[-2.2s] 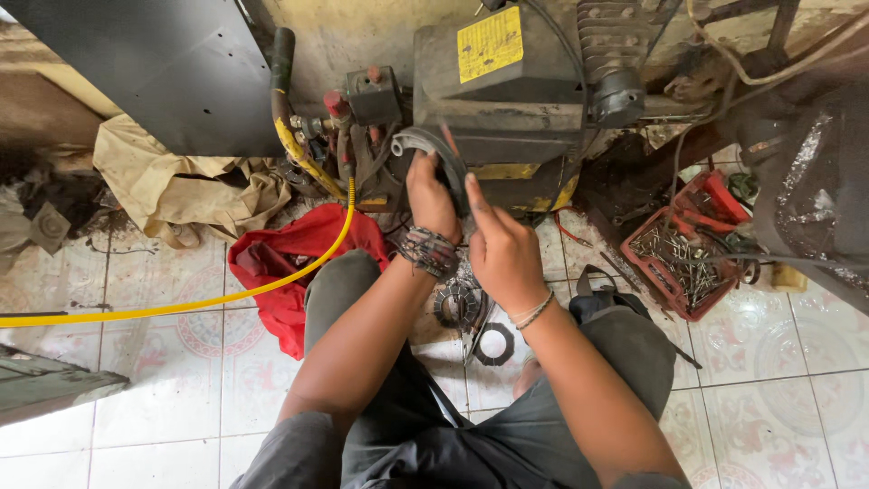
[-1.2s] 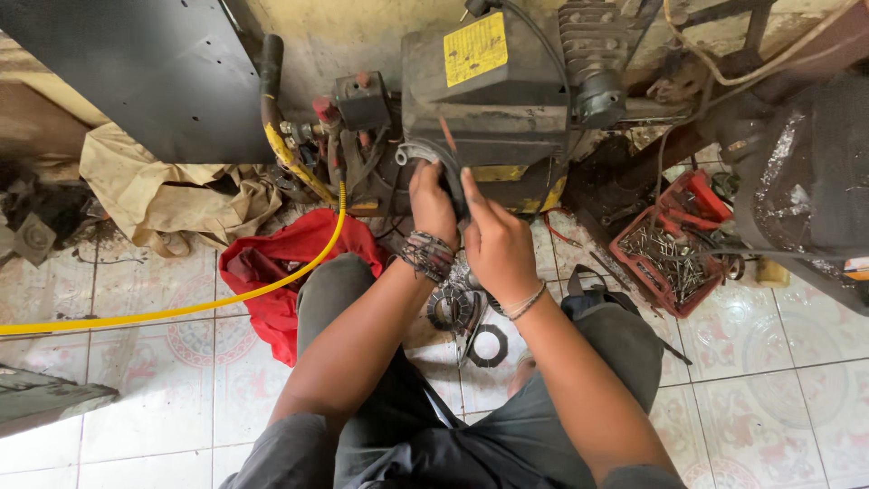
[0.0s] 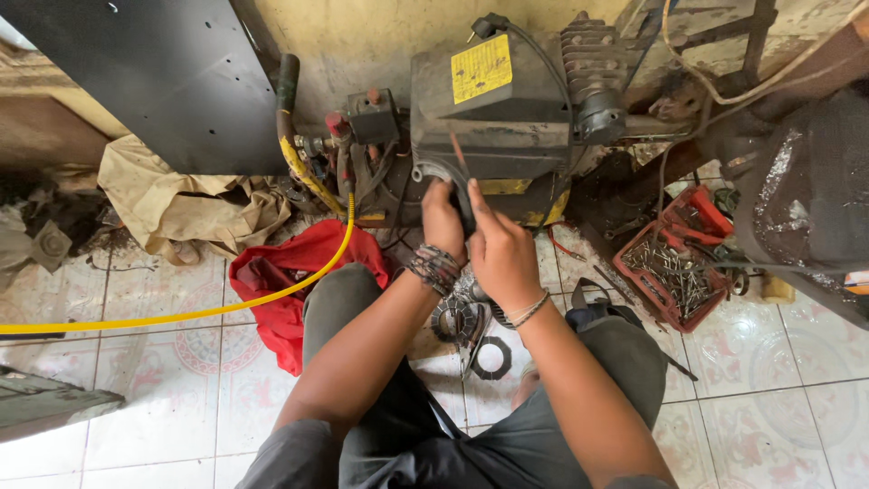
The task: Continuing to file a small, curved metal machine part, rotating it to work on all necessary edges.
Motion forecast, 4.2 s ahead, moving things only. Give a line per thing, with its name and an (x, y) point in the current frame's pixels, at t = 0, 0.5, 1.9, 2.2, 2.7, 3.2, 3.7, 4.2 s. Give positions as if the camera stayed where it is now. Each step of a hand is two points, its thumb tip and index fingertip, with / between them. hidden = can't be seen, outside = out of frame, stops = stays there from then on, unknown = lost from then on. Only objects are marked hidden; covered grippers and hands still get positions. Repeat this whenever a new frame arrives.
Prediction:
curved grey metal brake shoe: (454, 182) (468, 186) (463, 183) (484, 189) (547, 211) (610, 242) (614, 260) (609, 248)
thin hacksaw blade with orange tip: (475, 194) (487, 194) (488, 205) (505, 197) (583, 226) (650, 276) (661, 277) (645, 269)
left hand: (448, 183)/(461, 178) (462, 193)/(476, 191) (454, 182)/(470, 183) (479, 192)/(494, 195) (536, 207)/(546, 213) (605, 238)/(611, 242) (617, 270)/(624, 272) (601, 247)/(611, 248)
right hand: (485, 227)/(470, 181) (494, 228)/(480, 182) (499, 237)/(482, 193) (510, 226)/(501, 181) (580, 258)/(585, 210) (641, 310)/(652, 263) (649, 306)/(664, 263) (636, 300)/(647, 259)

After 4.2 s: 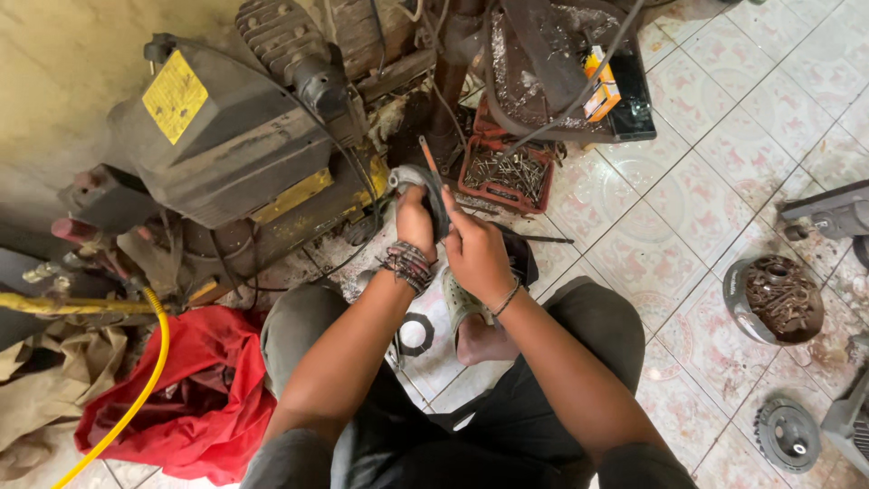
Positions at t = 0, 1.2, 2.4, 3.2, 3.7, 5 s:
curved grey metal brake shoe: (430, 190) (338, 203) (247, 235) (215, 205) (243, 225) (222, 222)
thin hacksaw blade with orange tip: (448, 197) (342, 208) (243, 238) (286, 212) (297, 240) (233, 247)
left hand: (423, 193)/(433, 189) (333, 210)/(346, 205) (247, 240)/(251, 228) (214, 219)/(214, 208) (250, 227)/(244, 231) (198, 228)/(207, 218)
right hand: (458, 226)/(445, 188) (365, 234)/(331, 196) (263, 258)/(221, 230) (291, 216)/(267, 167) (284, 234)/(254, 199) (268, 272)/(218, 237)

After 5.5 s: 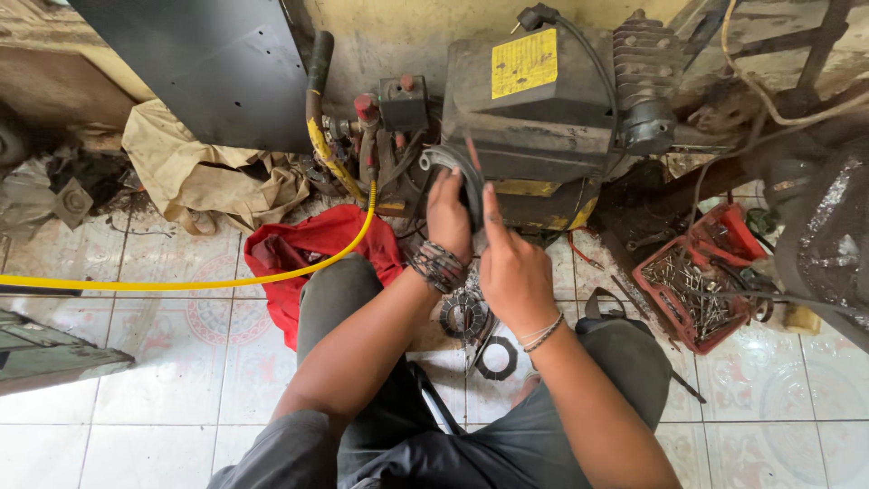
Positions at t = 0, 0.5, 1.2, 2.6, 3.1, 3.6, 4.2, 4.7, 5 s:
curved grey metal brake shoe: (464, 173) (458, 165) (471, 180) (463, 179) (449, 172) (441, 170) (461, 179) (465, 187) (453, 179)
thin hacksaw blade with orange tip: (490, 201) (486, 205) (492, 207) (483, 200) (475, 209) (469, 217) (482, 199) (483, 201) (475, 203)
left hand: (462, 166)/(459, 159) (447, 167)/(443, 158) (473, 176)/(473, 167) (460, 177)/(467, 167) (440, 168)/(448, 158) (428, 164)/(439, 157) (460, 174)/(466, 165) (462, 183)/(467, 171) (452, 173)/(450, 166)
right hand: (498, 241)/(488, 186) (495, 247)/(483, 189) (497, 246)/(485, 186) (490, 243)/(482, 184) (485, 249)/(473, 196) (481, 254)/(467, 202) (490, 240)/(480, 186) stops

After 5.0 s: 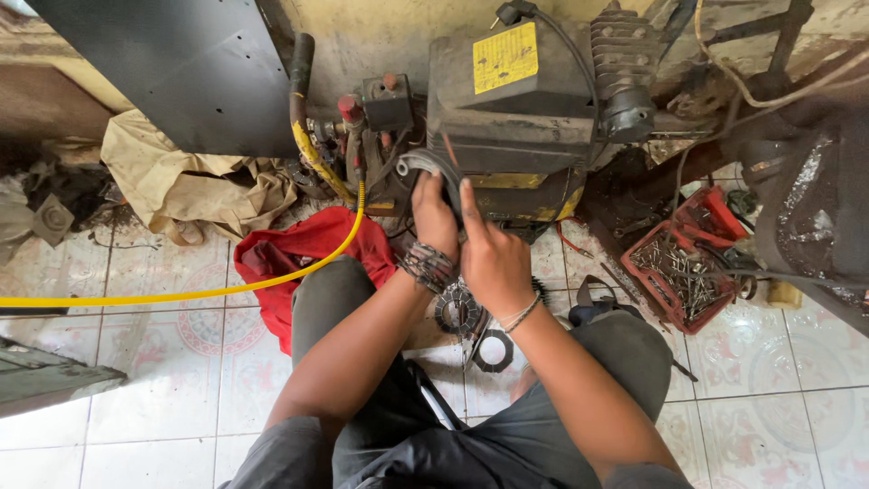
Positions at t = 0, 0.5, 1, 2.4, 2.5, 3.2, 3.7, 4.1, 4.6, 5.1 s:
curved grey metal brake shoe: (443, 174) (449, 178) (437, 170) (439, 162) (449, 157) (492, 170) (458, 164) (443, 161) (456, 168) (436, 163)
thin hacksaw blade with orange tip: (467, 196) (471, 195) (463, 198) (519, 235) (527, 233) (549, 217) (512, 212) (479, 210) (479, 200) (467, 215)
left hand: (442, 168)/(439, 161) (445, 177)/(447, 169) (434, 171)/(443, 161) (426, 148)/(438, 159) (442, 155)/(457, 152) (495, 186)/(486, 194) (451, 169)/(461, 149) (432, 164)/(443, 156) (457, 174)/(470, 163) (430, 164)/(439, 146)
right hand: (478, 234)/(464, 180) (479, 236)/(466, 181) (472, 241)/(460, 185) (517, 230)/(512, 182) (525, 226)/(521, 176) (545, 212)/(549, 163) (518, 227)/(515, 177) (491, 243)/(472, 191) (490, 234)/(476, 179) (483, 252)/(463, 200)

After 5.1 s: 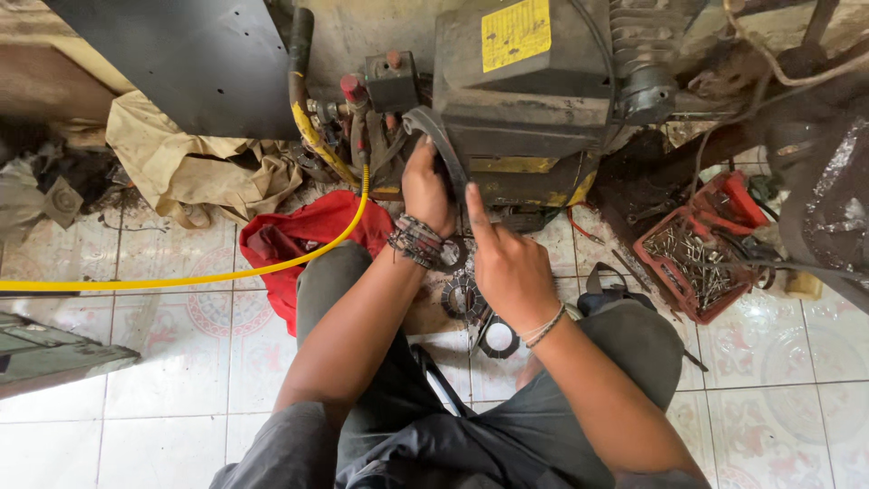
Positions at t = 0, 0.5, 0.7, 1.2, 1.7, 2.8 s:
curved grey metal brake shoe: (443, 143) (462, 148) (443, 145) (447, 140) (465, 152) (451, 147)
thin hacksaw blade with orange tip: (474, 198) (480, 174) (473, 194) (475, 189) (482, 176) (473, 180)
left hand: (437, 144)/(447, 125) (469, 164)/(477, 152) (431, 146)/(443, 135) (438, 146)/(452, 133) (464, 159)/(478, 146) (448, 144)/(467, 135)
right hand: (490, 237)/(470, 183) (491, 210)/(479, 156) (491, 233)/(471, 181) (489, 226)/(472, 175) (490, 219)/(478, 159) (487, 222)/(471, 167)

